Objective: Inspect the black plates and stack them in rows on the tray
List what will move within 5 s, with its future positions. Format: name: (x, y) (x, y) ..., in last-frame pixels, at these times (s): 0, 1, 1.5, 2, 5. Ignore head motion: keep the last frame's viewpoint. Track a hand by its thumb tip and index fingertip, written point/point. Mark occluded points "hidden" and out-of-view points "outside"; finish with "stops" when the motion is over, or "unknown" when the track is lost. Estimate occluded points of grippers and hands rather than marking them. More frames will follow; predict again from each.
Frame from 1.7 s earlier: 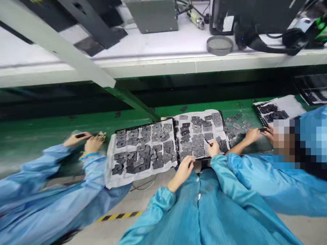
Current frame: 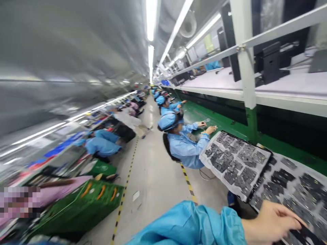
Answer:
black plate: (306, 236) outside hidden hidden hidden
left hand: (302, 224)/(302, 220) (282, 211)/(285, 209) outside unknown

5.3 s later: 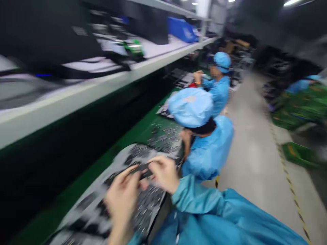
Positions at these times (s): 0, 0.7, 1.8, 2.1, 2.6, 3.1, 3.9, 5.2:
black plate: (143, 170) (132, 176) (160, 185) hidden hidden hidden hidden hidden
black plate: hidden hidden (149, 171) (149, 171) (149, 171) (149, 171) (133, 179) (150, 171)
right hand: (149, 167)/(148, 165) (126, 175)/(132, 168) (161, 179)/(162, 180) (165, 170)/(165, 167) (161, 174)/(160, 171) (149, 174)/(153, 165) (136, 173)/(137, 170) (150, 171)/(152, 166)

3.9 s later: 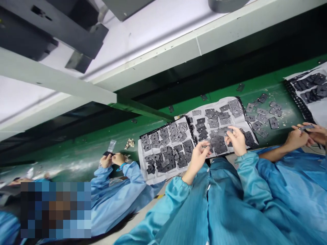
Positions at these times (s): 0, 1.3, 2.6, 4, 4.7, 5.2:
black plate: (223, 132) (229, 131) (203, 139) (215, 122) hidden hidden
left hand: (210, 147)/(209, 144) (207, 154)/(210, 152) (197, 135)/(202, 135) (196, 150)/(200, 147) (182, 164)/(185, 161) (170, 159)/(173, 155)
right hand: (228, 131)/(228, 128) (229, 132)/(232, 129) (209, 134)/(207, 134) (215, 122)/(215, 120) (182, 134)/(182, 129) (181, 134)/(180, 129)

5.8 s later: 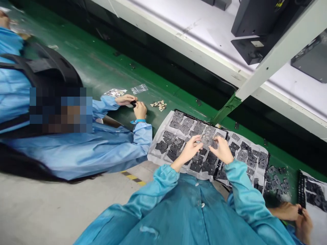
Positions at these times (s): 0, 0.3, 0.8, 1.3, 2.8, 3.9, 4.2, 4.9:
black plate: (207, 141) (223, 146) (226, 154) (229, 159) (222, 162) (221, 164) (225, 163) hidden
black plate: hidden hidden hidden hidden hidden (212, 145) (214, 145) (215, 135)
left hand: (202, 145)/(201, 138) (221, 145)/(220, 139) (222, 146)/(225, 145) (224, 152)/(227, 151) (214, 153)/(217, 152) (209, 151)/(209, 146) (212, 149)/(213, 147) (213, 133)/(214, 128)
right hand: (211, 146)/(214, 140) (226, 153)/(229, 145) (233, 154)/(229, 152) (239, 157)/(235, 157) (233, 161)/(242, 156) (224, 162)/(224, 162) (225, 161)/(228, 162) (223, 137)/(221, 136)

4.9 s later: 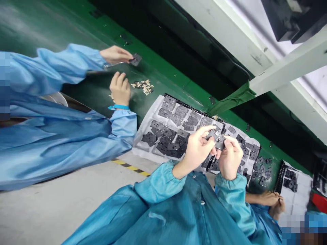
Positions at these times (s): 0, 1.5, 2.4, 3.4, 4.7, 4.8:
black plate: (217, 139) (206, 135) hidden hidden hidden hidden
black plate: hidden (217, 142) (222, 139) (206, 153) (222, 134) (223, 136)
left hand: (216, 137)/(216, 128) (204, 136)/(206, 134) (227, 138)/(221, 131) (204, 149)/(205, 148) (221, 131)/(222, 130) (222, 132)/(222, 131)
right hand: (226, 140)/(223, 138) (214, 141)/(216, 139) (227, 141)/(223, 137) (211, 153)/(206, 151) (227, 134)/(224, 133) (229, 135)/(225, 135)

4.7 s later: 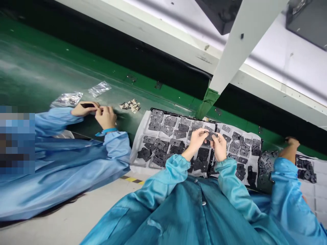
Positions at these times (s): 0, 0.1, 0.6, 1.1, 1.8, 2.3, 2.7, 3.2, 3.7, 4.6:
black plate: (210, 136) (210, 138) (205, 151) (211, 143) hidden hidden hidden hidden hidden hidden
black plate: hidden hidden hidden hidden (208, 133) (209, 142) (207, 147) (208, 141) hidden hidden
black plate: hidden hidden hidden hidden hidden hidden hidden (208, 131) (208, 131) (214, 141)
left hand: (208, 134)/(209, 132) (207, 135)/(208, 133) (201, 149)/(204, 147) (210, 136)/(210, 130) (206, 132)/(205, 132) (206, 140)/(207, 137) (203, 144)/(207, 143) (206, 136)/(204, 132) (205, 136)/(205, 132) (212, 137)/(215, 136)
right hand: (214, 136)/(212, 135) (215, 137)/(212, 137) (212, 151)/(209, 151) (212, 142)/(212, 140) (209, 144)/(209, 142) (215, 139)/(213, 137) (214, 148)/(211, 145) (214, 139)/(213, 135) (209, 135)/(208, 131) (220, 139)/(219, 138)

